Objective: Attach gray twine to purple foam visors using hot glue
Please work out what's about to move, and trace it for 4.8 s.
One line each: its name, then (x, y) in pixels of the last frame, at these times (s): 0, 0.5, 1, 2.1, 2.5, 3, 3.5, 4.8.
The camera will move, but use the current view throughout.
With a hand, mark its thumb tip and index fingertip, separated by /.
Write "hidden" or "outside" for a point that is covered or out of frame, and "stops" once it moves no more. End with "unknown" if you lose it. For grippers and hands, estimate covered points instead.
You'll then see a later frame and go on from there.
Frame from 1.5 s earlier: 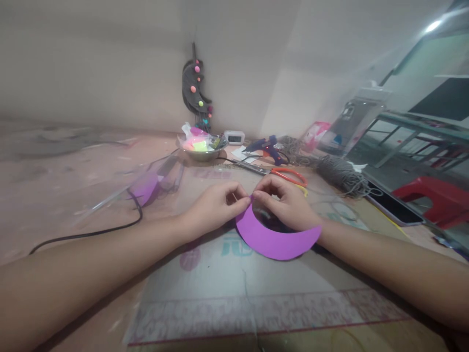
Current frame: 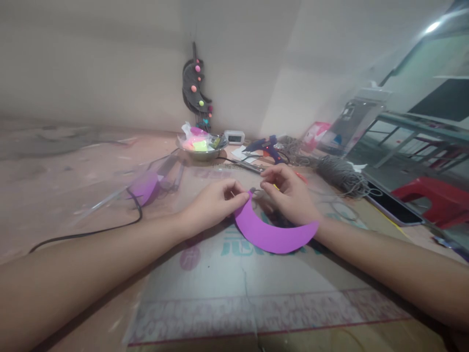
purple foam crescent: (271, 239) (271, 239) (271, 239) (273, 239) (272, 239) (274, 239) (282, 182) (289, 180)
gray twine strand: (255, 190) (255, 190) (256, 190) (254, 189) (255, 190) (255, 190) (239, 172) (242, 178)
left hand: (248, 196)/(244, 202) (248, 196)/(244, 202) (248, 196)/(244, 202) (249, 196)/(244, 203) (249, 196)/(245, 202) (251, 194)/(246, 201) (241, 176)/(237, 185) (241, 178)/(239, 182)
right hand: (263, 184)/(262, 178) (267, 187)/(260, 182) (267, 182)/(260, 179) (258, 186)/(255, 187) (266, 183)/(260, 176) (266, 187)/(260, 181) (262, 187)/(259, 181) (259, 192)/(260, 197)

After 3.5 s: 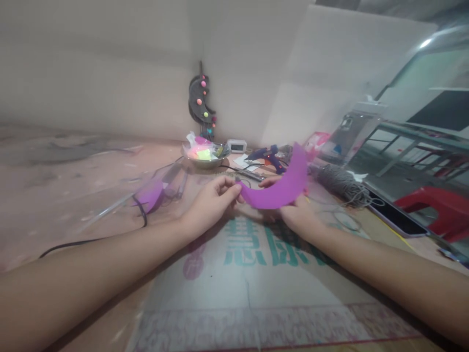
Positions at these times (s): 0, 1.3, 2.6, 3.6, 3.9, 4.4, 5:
right hand: (264, 196)/(261, 190) (262, 201)/(262, 206) (262, 202)/(258, 202) (263, 199)/(266, 208) stops

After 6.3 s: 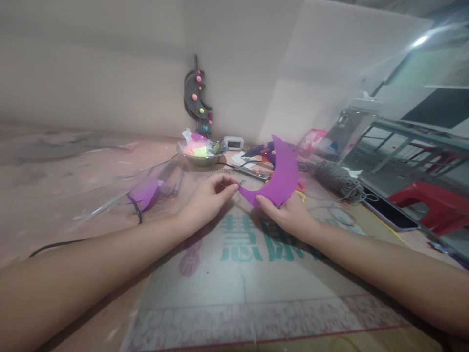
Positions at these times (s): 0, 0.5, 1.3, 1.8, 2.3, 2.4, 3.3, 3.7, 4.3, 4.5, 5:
purple foam crescent: (284, 182) (283, 181) (280, 184) (262, 195) (238, 233) (236, 233) (238, 225) (239, 227) (239, 228) (241, 226) (241, 224)
blue hot glue gun: (262, 152) (262, 152) (262, 152) (262, 152) (262, 152) (262, 152) (262, 152) (266, 151) (284, 136) (295, 144) (289, 188)
left hand: (238, 185)/(238, 186) (238, 184)/(240, 183) (237, 184)/(238, 183) (246, 188)/(242, 190) (254, 200)/(241, 214) (253, 198)/(240, 214) (249, 190)/(237, 204) (249, 191)/(237, 206) (248, 192)/(237, 206) (247, 193)/(238, 208) (243, 192)/(237, 205)
right hand: (259, 196)/(257, 197) (260, 195)/(260, 202) (255, 197)/(252, 192) (259, 200)/(264, 201) (255, 208)/(254, 213) (254, 209)/(252, 214) (283, 170)/(282, 160) (270, 161)/(271, 152) (278, 152)/(274, 154) (281, 159)/(277, 161) (273, 196)/(271, 191)

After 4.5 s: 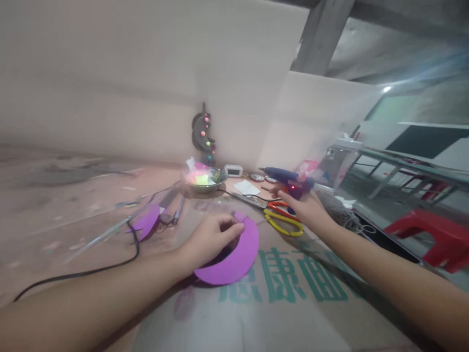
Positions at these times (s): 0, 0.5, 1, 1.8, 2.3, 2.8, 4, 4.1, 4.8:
purple foam crescent: (240, 261) (239, 258) (244, 265) (255, 238) (244, 265) (237, 269) (231, 269) stops
blue hot glue gun: (288, 180) (285, 222) (286, 219) (286, 217) (278, 226) hidden (280, 232) stops
gray twine strand: (235, 213) (233, 213) (235, 216) (250, 203) (235, 215) (237, 220) stops
left hand: (245, 224)/(236, 240) (241, 224)/(236, 237) (244, 228)/(237, 243) (249, 229)/(246, 212) (248, 232)/(237, 247) (247, 239)/(234, 251) (242, 237)/(231, 248) stops
right hand: (277, 191)/(273, 192) (271, 228)/(269, 223) (269, 225)/(269, 222) (269, 224)/(270, 219) (263, 232)/(265, 226) unknown

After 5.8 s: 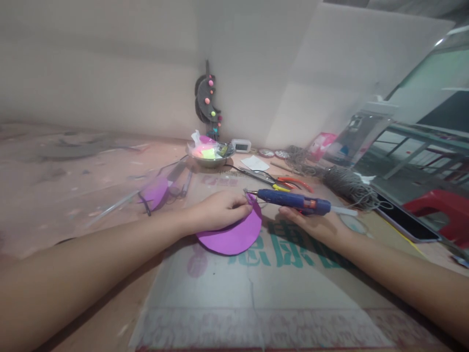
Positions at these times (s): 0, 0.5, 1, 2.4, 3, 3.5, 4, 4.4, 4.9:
purple foam crescent: (240, 238) (241, 238) (241, 237) (243, 237) (243, 238) (247, 229) (251, 216) stops
blue hot glue gun: (293, 201) (293, 201) (294, 201) (274, 155) stops
gray twine strand: (246, 191) (246, 191) (246, 191) (246, 191) (249, 193) (255, 192) (257, 191) (260, 189) (263, 189)
left hand: (251, 208)/(241, 219) (252, 209)/(241, 220) (252, 208)/(242, 218) (255, 208)/(238, 218) (255, 210)/(242, 222) (256, 211)/(249, 216) (250, 203)/(256, 182) (248, 205)/(257, 184) (251, 206)/(262, 187)
right hand: (279, 207)/(281, 201) (281, 207)/(280, 194) (279, 206)/(283, 204) (274, 160)/(277, 162) (258, 199)/(253, 176) (256, 202)/(261, 208) (259, 197)/(263, 205) (266, 188)/(267, 195) (270, 185)/(269, 191)

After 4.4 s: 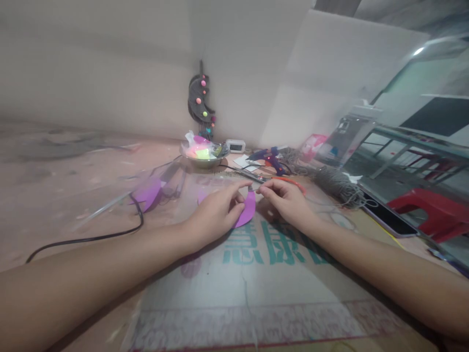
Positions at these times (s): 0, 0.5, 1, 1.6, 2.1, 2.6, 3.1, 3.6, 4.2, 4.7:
left hand: (242, 205)/(251, 184) (245, 206)/(256, 187) (244, 204)/(253, 184) (248, 202)/(254, 186) (248, 202)/(256, 187) (248, 204)/(258, 190) stops
right hand: (260, 188)/(260, 195) (263, 185)/(263, 191) (269, 183)/(268, 180) (251, 207)/(254, 215) (258, 199)/(256, 183) (257, 199)/(254, 197) (259, 197)/(253, 197) (258, 200)/(251, 194) (256, 199)/(254, 196) (256, 199)/(255, 195)

